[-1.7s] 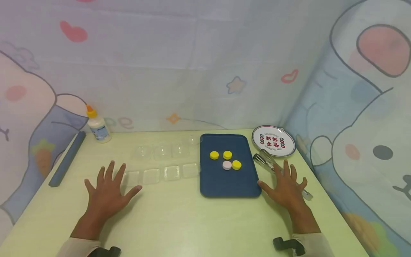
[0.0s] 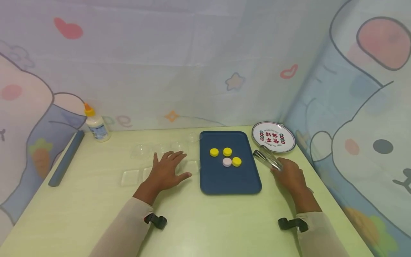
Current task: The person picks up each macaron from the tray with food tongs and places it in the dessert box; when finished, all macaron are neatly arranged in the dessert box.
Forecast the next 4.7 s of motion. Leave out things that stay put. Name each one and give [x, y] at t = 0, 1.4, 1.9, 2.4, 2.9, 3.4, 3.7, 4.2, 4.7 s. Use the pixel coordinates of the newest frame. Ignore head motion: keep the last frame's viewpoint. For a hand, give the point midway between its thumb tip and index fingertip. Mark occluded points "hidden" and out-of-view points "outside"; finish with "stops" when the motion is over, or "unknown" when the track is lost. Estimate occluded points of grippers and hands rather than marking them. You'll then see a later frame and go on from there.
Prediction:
metal food tongs: [277, 167] [271, 164] [265, 166] [262, 168] [261, 168] [262, 166] [261, 165] [252, 163] [235, 164]
yellow macaron: [237, 161] [237, 161] [237, 161] [237, 161] [237, 162] [239, 157] [237, 154] [227, 155] [212, 158]
right hand: [269, 163] [261, 159] [255, 162] [253, 164] [253, 164] [253, 162] [252, 160] [242, 159] [228, 161]

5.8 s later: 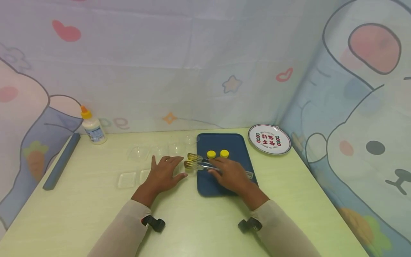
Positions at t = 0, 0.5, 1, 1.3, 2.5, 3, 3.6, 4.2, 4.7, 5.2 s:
metal food tongs: [213, 166] [212, 167] [211, 166] [213, 165] [241, 162] [247, 162] [246, 163] [246, 163] [246, 162] [239, 163]
left hand: [185, 163] [185, 163] [185, 164] [183, 163] [168, 166] stops
right hand: [207, 164] [205, 165] [204, 164] [207, 163] [233, 157] [239, 156] [238, 157] [237, 158] [237, 157] [230, 158]

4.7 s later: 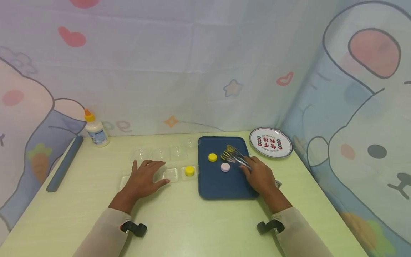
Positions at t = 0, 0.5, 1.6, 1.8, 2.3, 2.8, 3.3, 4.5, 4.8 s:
metal food tongs: [247, 165] [240, 166] [204, 170] [201, 170] [197, 172] [192, 173] [191, 173] [210, 168] [217, 168]
yellow macaron: [227, 154] [219, 154] [183, 162] [178, 164] [173, 167] [170, 170] stops
right hand: [239, 159] [231, 160] [199, 166] [195, 168] [191, 169] [187, 169] [187, 169] [203, 163] [209, 163]

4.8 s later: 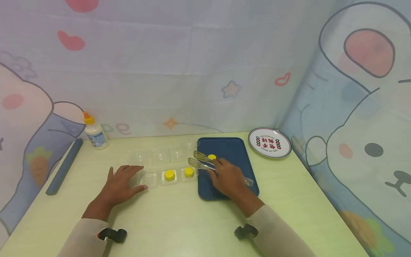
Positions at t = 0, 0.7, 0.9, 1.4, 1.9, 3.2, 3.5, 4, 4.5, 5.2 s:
metal food tongs: [216, 168] [227, 167] [229, 167] [229, 168] [229, 168] [214, 166] [205, 167] [192, 171] [176, 176] [169, 179]
yellow macaron: [212, 158] [212, 158] [212, 158] [212, 158] [212, 157] [196, 153] [186, 156] [170, 161] [156, 169] [148, 175]
right hand: [209, 164] [220, 160] [221, 160] [222, 162] [222, 163] [208, 159] [198, 162] [185, 166] [172, 172] [166, 175]

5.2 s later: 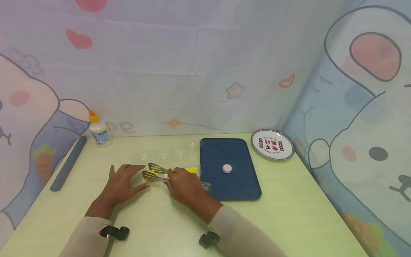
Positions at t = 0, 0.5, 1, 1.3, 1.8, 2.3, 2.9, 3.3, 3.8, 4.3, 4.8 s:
metal food tongs: [171, 178] [171, 177] [170, 176] [178, 174] [199, 170] [216, 168] [232, 173] [244, 174] [249, 176] stops
right hand: [169, 174] [168, 174] [168, 173] [174, 169] [192, 165] [207, 162] [223, 167] [234, 167] [240, 168] stops

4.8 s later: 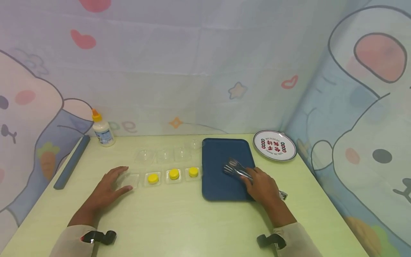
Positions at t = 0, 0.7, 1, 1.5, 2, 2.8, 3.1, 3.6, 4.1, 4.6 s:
metal food tongs: [250, 178] [243, 174] [235, 170] [213, 171] [192, 171] [164, 172] [156, 173] [148, 174] stops
pink macaron: [229, 168] [223, 162] [214, 159] [191, 161] [169, 164] [141, 169] [132, 172] [128, 174] [128, 175] [130, 178]
right hand: [240, 171] [234, 167] [226, 164] [205, 166] [187, 167] [161, 170] [154, 171] [148, 174] stops

